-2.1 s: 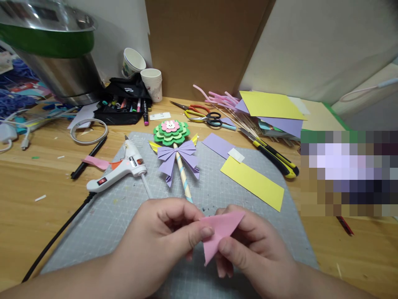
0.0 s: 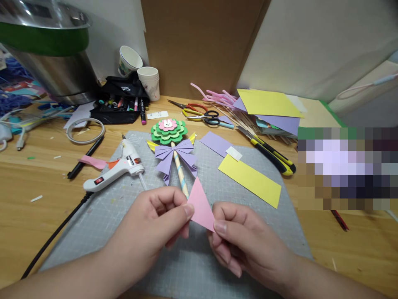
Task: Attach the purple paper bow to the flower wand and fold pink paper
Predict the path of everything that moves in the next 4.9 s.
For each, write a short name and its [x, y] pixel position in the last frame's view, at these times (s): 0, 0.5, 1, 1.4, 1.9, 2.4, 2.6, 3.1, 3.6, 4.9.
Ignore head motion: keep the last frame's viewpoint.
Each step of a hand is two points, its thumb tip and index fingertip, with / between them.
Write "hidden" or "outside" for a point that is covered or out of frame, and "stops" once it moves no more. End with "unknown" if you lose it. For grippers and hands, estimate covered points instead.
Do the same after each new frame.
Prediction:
pink folded paper square: [201, 208] [210, 224] [206, 223] [208, 226] [207, 224] [209, 233] [208, 238] [207, 236] [214, 223] [199, 211]
left hand: [198, 207]/[185, 224] [202, 220]/[205, 232] [203, 214]/[186, 231] [207, 218]/[189, 233] [204, 219]/[188, 230] [211, 228]/[205, 245] [206, 225]/[201, 242] [195, 234]/[200, 245] [171, 201]/[176, 211] [190, 197]/[185, 210]
right hand: [208, 221]/[218, 242] [221, 208]/[227, 241] [213, 225]/[216, 238] [219, 227]/[225, 245] [213, 241]/[210, 242] [212, 229]/[219, 239] [213, 234]/[215, 247] [211, 235]/[212, 249] [226, 220]/[229, 238] [229, 203]/[225, 210]

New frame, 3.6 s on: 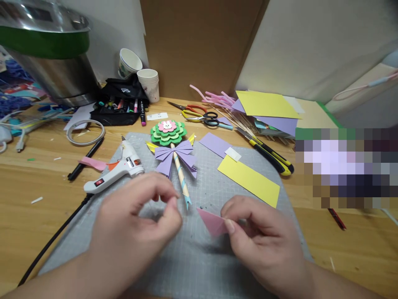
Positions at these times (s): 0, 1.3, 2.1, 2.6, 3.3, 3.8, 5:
pink folded paper square: [213, 223] [199, 211] [211, 214] [211, 214] [210, 213] [202, 215] [216, 216]
left hand: [172, 201]/[176, 211] [190, 197]/[185, 210] [205, 226]/[223, 210] [206, 228]/[232, 208] [204, 225]/[225, 205] [195, 209]/[210, 207] [206, 215]/[206, 232]
right hand: [226, 220]/[229, 237] [228, 203]/[225, 210] [219, 200]/[212, 222] [218, 207]/[208, 223] [217, 227]/[203, 220] [202, 231]/[200, 224] [204, 215]/[209, 226]

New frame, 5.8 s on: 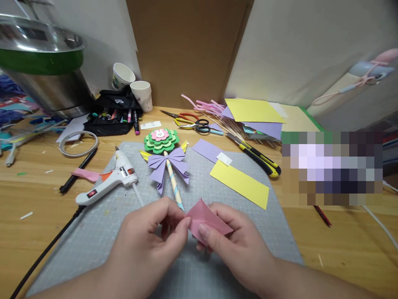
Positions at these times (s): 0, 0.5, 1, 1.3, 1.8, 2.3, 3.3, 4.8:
pink folded paper square: [205, 222] [210, 219] [209, 219] [206, 220] [203, 218] [203, 211] [201, 224] [204, 222]
left hand: [186, 218]/[183, 232] [190, 232]/[211, 239] [196, 238]/[212, 239] [199, 238]/[205, 248] [200, 229]/[194, 244] [198, 221]/[204, 216] [208, 242]/[204, 236] [205, 230]/[194, 232]
right hand: [196, 225]/[198, 235] [203, 216]/[202, 230] [200, 215]/[200, 240] [203, 204]/[201, 227] [205, 209]/[197, 223] [202, 217]/[201, 226] [205, 228]/[205, 248] [207, 220]/[205, 238]

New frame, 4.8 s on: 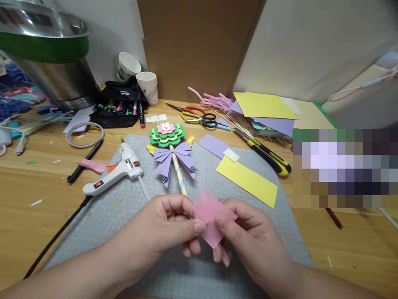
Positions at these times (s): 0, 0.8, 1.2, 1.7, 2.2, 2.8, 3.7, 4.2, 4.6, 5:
pink folded paper square: [211, 217] [211, 217] [212, 220] [213, 221] [213, 222] [212, 224] [215, 231] [208, 241] [212, 240] [213, 238]
left hand: [214, 225]/[201, 227] [213, 225]/[201, 227] [209, 234]/[200, 234] [213, 237]/[200, 232] [212, 236]/[197, 233] [213, 237]/[198, 233] [208, 233]/[197, 246] [201, 218]/[194, 246] [204, 227]/[191, 254] [203, 228]/[190, 252]
right hand: [216, 215]/[212, 233] [202, 223]/[205, 233] [205, 227]/[207, 238] [205, 227]/[207, 240] [205, 226]/[209, 241] [205, 227]/[212, 243] [203, 237]/[214, 247] [205, 243]/[205, 243] [210, 243]/[213, 243] [208, 242]/[212, 243]

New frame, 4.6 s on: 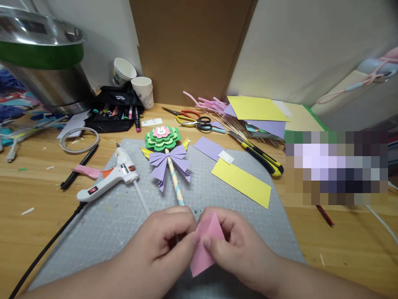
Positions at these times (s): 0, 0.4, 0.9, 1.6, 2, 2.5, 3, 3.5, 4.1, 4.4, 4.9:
pink folded paper square: [206, 242] [207, 239] [208, 237] [208, 234] [206, 233] [198, 225] [197, 222] [198, 221] [199, 224] [200, 223] [205, 225]
left hand: [199, 229]/[186, 257] [198, 230]/[185, 255] [196, 230]/[186, 253] [196, 233]/[184, 253] [197, 221]/[187, 236] [195, 212]/[186, 230] [192, 212]/[185, 229] [194, 212]/[186, 230] [194, 221]/[188, 240] [192, 221]/[187, 241] [207, 227]/[199, 240]
right hand: [204, 245]/[207, 244] [202, 244]/[206, 245] [203, 239]/[208, 240] [203, 233]/[209, 235] [214, 215]/[206, 238] [226, 237]/[194, 224] [218, 233]/[198, 221] [211, 242]/[195, 215] [203, 263]/[199, 230] [199, 255]/[198, 227] [196, 240]/[204, 227]

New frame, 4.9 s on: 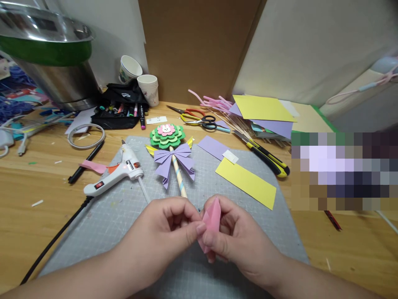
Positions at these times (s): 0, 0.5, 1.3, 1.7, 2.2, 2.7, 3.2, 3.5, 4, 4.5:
left hand: [212, 226]/[204, 238] [215, 230]/[201, 237] [204, 222]/[196, 229] [212, 218]/[202, 222] [215, 220]/[201, 222] [209, 222]/[203, 231] [207, 218]/[201, 229] [205, 217]/[199, 228] [205, 219]/[199, 233] [203, 215]/[197, 226]
right hand: [202, 238]/[209, 226] [201, 230]/[208, 227] [207, 223]/[201, 223] [206, 211]/[206, 220] [203, 213]/[207, 219] [199, 218]/[204, 220] [199, 222]/[200, 228] [204, 216]/[204, 237] [214, 208]/[211, 233] [201, 220]/[199, 234]

